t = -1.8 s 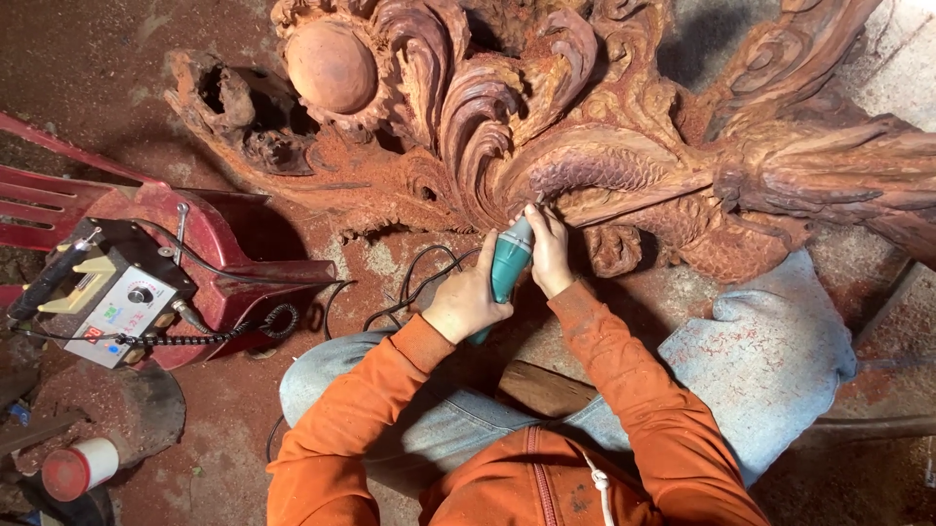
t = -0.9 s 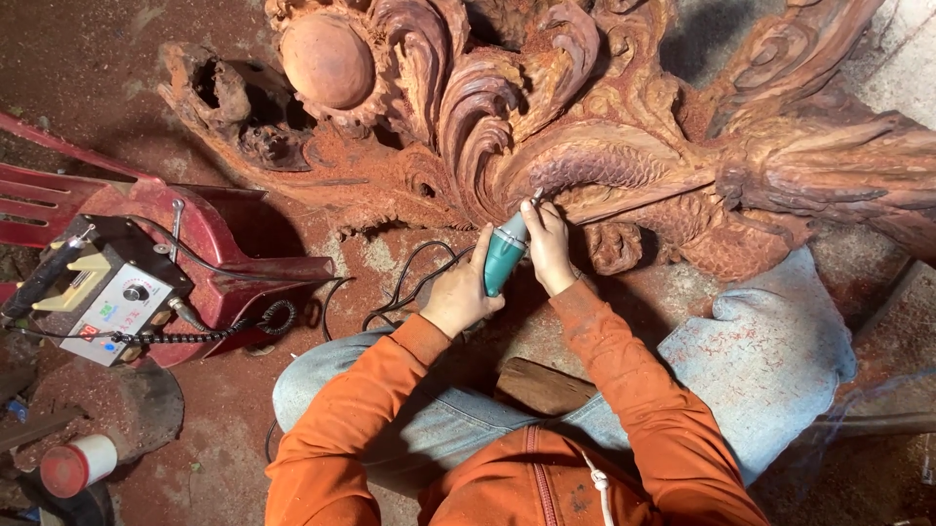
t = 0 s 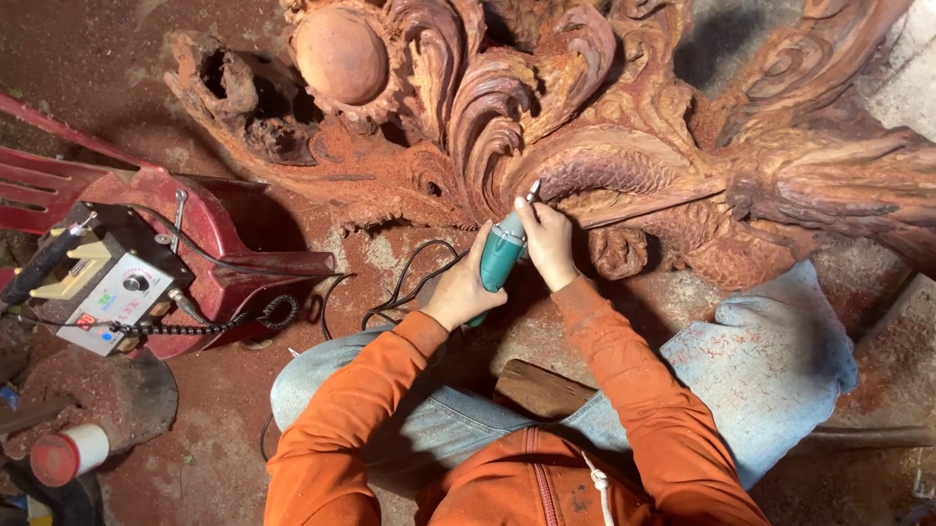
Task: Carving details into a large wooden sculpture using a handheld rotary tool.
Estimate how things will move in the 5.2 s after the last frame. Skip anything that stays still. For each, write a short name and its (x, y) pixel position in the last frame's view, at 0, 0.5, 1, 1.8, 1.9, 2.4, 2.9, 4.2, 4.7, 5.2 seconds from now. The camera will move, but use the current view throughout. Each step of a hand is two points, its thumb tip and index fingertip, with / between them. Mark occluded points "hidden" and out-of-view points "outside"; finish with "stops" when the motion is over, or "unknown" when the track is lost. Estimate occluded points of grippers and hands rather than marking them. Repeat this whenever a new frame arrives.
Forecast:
teal handheld rotary tool: (502, 250) (500, 245) (485, 217) (484, 220) (485, 221) (492, 227) (494, 232) (497, 245) stops
left hand: (502, 298)/(488, 225) (506, 290)/(484, 217) (473, 266)/(473, 191) (471, 267)/(471, 193) (473, 269)/(471, 194) (480, 277)/(476, 200) (484, 279)/(480, 204) (499, 288)/(482, 217) stops
right hand: (522, 199)/(520, 219) (513, 193)/(512, 216) (513, 165)/(507, 187) (512, 168)/(513, 196) (512, 170)/(507, 189) (517, 177)/(509, 187) (520, 180)/(512, 189) (512, 194)/(513, 217) stops

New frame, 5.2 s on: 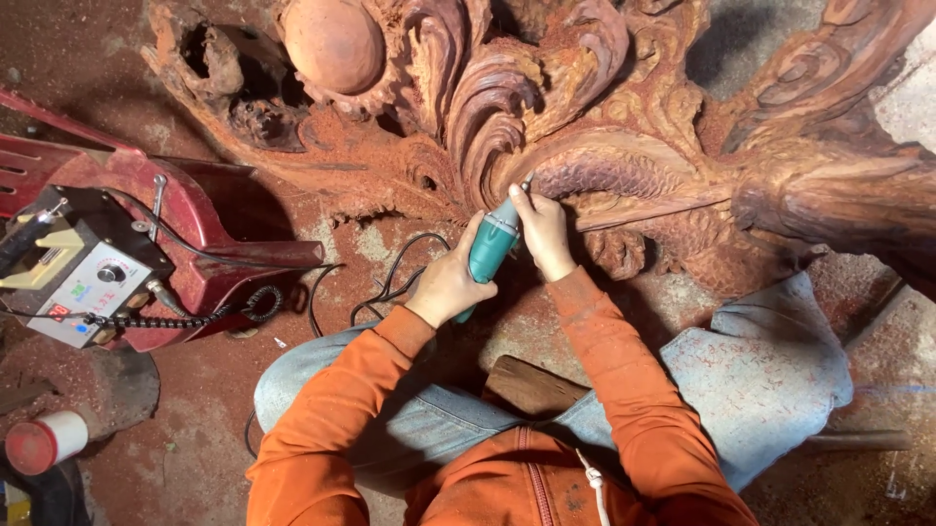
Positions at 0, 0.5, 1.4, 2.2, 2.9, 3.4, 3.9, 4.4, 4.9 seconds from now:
teal handheld rotary tool: (493, 243) (483, 225) (485, 228) (494, 237) (488, 241) (484, 233) (481, 237) (488, 239) (490, 242)
left hand: (495, 288)/(481, 213) (468, 269)/(474, 195) (470, 274)/(471, 198) (486, 288)/(481, 209) (476, 283)/(477, 210) (465, 276)/(474, 201) (465, 279)/(471, 206) (476, 279)/(477, 210) (476, 281)/(480, 214)

